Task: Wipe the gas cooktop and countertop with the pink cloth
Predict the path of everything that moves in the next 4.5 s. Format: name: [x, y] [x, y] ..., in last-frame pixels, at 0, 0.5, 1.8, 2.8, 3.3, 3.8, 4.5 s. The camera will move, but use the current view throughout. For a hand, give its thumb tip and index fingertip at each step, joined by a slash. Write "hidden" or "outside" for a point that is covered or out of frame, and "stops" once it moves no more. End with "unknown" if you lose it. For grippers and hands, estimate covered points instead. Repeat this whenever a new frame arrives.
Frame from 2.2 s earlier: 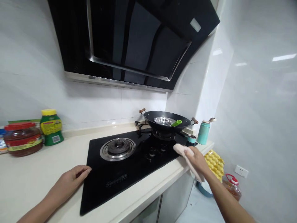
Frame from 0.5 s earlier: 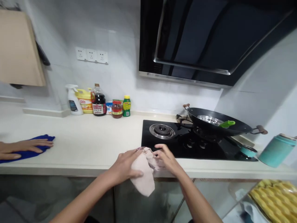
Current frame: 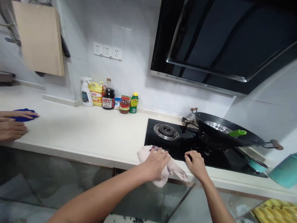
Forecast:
pink cloth: [159, 166] [172, 169] [95, 152] [126, 143] [80, 153] [90, 154] [160, 165]
left hand: [164, 178]/[171, 159] [181, 179]/[178, 166] [100, 150]/[101, 140] [135, 144]/[130, 139] [83, 146]/[82, 144] [88, 151]/[86, 148] [172, 171]/[171, 162]

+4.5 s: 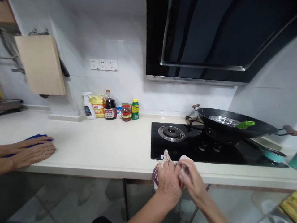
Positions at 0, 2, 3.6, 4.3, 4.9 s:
pink cloth: [170, 170] [259, 198] outside outside outside
left hand: [183, 174]/[180, 164] [218, 217]/[216, 214] outside outside/[239, 212] outside
right hand: [182, 172]/[180, 163] [277, 211]/[282, 207] outside outside outside

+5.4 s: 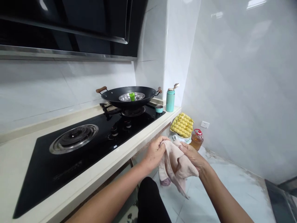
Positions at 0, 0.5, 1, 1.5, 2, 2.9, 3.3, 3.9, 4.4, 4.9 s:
pink cloth: [175, 166] [165, 160] [174, 161] [183, 171] [182, 167] [47, 164] outside [58, 184] [64, 184] [73, 180]
left hand: [164, 144]/[171, 143] [158, 136]/[164, 135] [160, 141]/[164, 139] [157, 146]/[156, 140] [152, 167]/[154, 166] unknown
right hand: [180, 146]/[177, 148] [193, 162]/[195, 165] [201, 158]/[199, 158] [207, 153]/[209, 154] [212, 155]/[208, 150] [95, 74]/[104, 76] [87, 117]/[93, 119] [100, 135]/[99, 134] [86, 174]/[87, 164] [108, 145]/[117, 145]

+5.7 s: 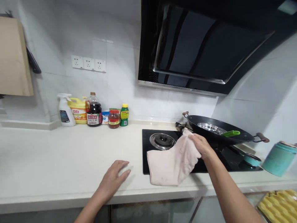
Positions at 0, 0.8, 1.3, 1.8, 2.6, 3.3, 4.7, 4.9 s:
pink cloth: [174, 161] [169, 163] [180, 149] [175, 136] [143, 132] [150, 157] [174, 136] [179, 141]
left hand: [128, 170]/[130, 164] [128, 170]/[129, 166] [141, 161]/[142, 156] [144, 158]/[147, 154] [143, 154]/[144, 153] [136, 141]/[138, 141] [138, 143]/[140, 148] [139, 144]/[140, 149]
right hand: [187, 137]/[185, 141] [158, 170]/[159, 158] [172, 146]/[175, 143] [168, 136]/[169, 134] [141, 135]/[142, 131] [143, 165]/[141, 156] [168, 138]/[169, 135] [171, 141]/[174, 140]

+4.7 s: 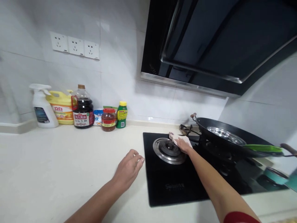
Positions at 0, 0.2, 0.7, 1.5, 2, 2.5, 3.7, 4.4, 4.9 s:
pink cloth: [181, 142] [188, 149] [173, 175] [178, 188] [194, 162] [222, 198] [196, 191] [203, 157] [202, 156]
left hand: [142, 158]/[143, 162] [143, 159]/[144, 164] [146, 162]/[146, 164] [202, 206]/[183, 172] [215, 176]/[199, 156] [247, 216]/[229, 185] [213, 197]/[206, 183] [218, 160]/[210, 160] [216, 167]/[212, 157]
right hand: [173, 145]/[175, 140] [178, 149]/[181, 146] [161, 182]/[165, 167] [255, 188]/[246, 187] [251, 184]/[247, 181] stops

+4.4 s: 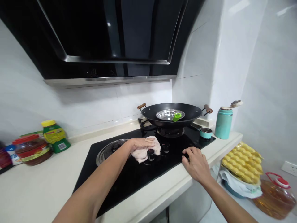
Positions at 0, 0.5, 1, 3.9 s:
pink cloth: [146, 149] [151, 147] [144, 140] outside
left hand: [157, 146]/[156, 147] [161, 152]/[161, 143] [156, 136]/[153, 133] outside/[58, 208]
right hand: [184, 156]/[183, 154] [185, 156]/[184, 154] [185, 156]/[184, 154] [188, 162]/[185, 159]

